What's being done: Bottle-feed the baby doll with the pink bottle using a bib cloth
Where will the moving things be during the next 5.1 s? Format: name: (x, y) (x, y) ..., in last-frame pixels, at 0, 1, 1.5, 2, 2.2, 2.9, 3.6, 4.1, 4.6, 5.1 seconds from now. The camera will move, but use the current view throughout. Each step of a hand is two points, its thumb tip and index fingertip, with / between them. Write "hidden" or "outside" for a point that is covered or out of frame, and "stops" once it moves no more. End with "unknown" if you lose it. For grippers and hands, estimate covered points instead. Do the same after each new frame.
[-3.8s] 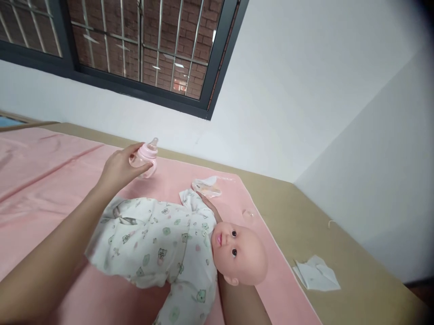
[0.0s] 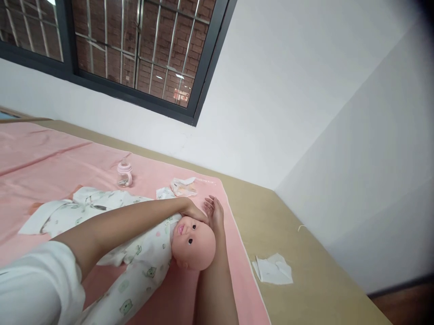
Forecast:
baby doll in patterned onesie: (142, 244) (137, 235) stops
white wiping cloth: (183, 183) (183, 183) (189, 181) (194, 188) (198, 201) (182, 207) (174, 212) (168, 203) (172, 238) (171, 241)
left hand: (206, 230)/(205, 235) (186, 193)/(189, 191) (181, 195)/(189, 187) (193, 192)/(201, 181) (187, 197)/(198, 186) (172, 198)/(180, 175) (167, 215)/(172, 212) (171, 198)/(172, 198) (174, 234)/(166, 230) (174, 230)/(167, 231)
right hand: (214, 196)/(209, 196) (209, 197)/(206, 196) (210, 198)/(205, 196) (210, 198)/(213, 187) (210, 198)/(208, 183) (180, 192)/(177, 189) (178, 189)/(182, 173) (189, 184)/(200, 167) (205, 192)/(205, 189) (199, 202)/(197, 200)

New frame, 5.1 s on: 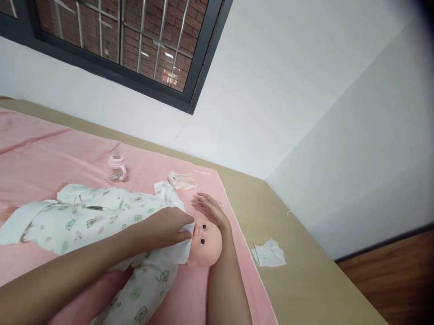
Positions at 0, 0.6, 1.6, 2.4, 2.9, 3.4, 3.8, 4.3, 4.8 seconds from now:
white wiping cloth: (182, 242) (182, 235) (186, 225) (189, 228) (188, 227) (187, 224) (187, 232) (186, 234) (181, 231)
left hand: (183, 230)/(177, 232) (178, 224)/(176, 226) (181, 218)/(185, 223) (179, 225)/(183, 237) (178, 224)/(177, 231) (184, 219)/(188, 229) (182, 229)/(198, 235) (173, 229)/(182, 242) (165, 227)/(187, 237)

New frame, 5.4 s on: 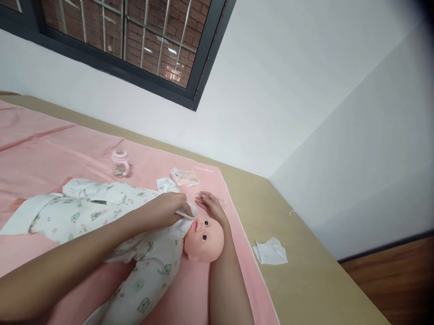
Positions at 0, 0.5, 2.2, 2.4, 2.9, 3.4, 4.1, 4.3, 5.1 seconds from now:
white wiping cloth: (186, 219) (186, 219) (190, 219) (189, 217) (182, 191) (200, 189) (183, 166) (185, 172) (183, 175)
left hand: (179, 215)/(188, 223) (175, 215)/(191, 224) (181, 215)/(182, 224) (181, 210)/(192, 214) (175, 203)/(189, 180) (163, 172)/(166, 159) (118, 161)/(113, 144) (119, 164)/(119, 146) unknown
right hand: (204, 194)/(201, 192) (205, 193)/(201, 191) (203, 193)/(201, 191) (204, 194)/(201, 192) (202, 182)/(197, 182) (207, 180)/(202, 176) (192, 170)/(190, 162) (194, 175)/(191, 167) (219, 197)/(225, 190)

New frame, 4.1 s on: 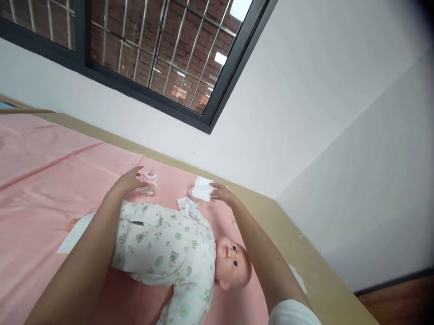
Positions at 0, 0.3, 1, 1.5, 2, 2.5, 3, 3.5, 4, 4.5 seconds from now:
pink baby bottle: (149, 182) (148, 182) (148, 181) (147, 181) (182, 180) (214, 210) (221, 213) (246, 220) stops
clear bottle cap: (235, 223) (236, 223) (239, 222) (237, 226) (247, 199) (222, 203) (224, 201) (251, 212) stops
right hand: (212, 194)/(208, 185) (212, 198)/(208, 189) (235, 221)/(239, 213) (235, 227)/(245, 220) (246, 207)/(255, 191) (217, 218)/(230, 191) (222, 215)/(233, 191) (248, 215)/(258, 204) (247, 218)/(255, 208) (246, 218)/(254, 208)

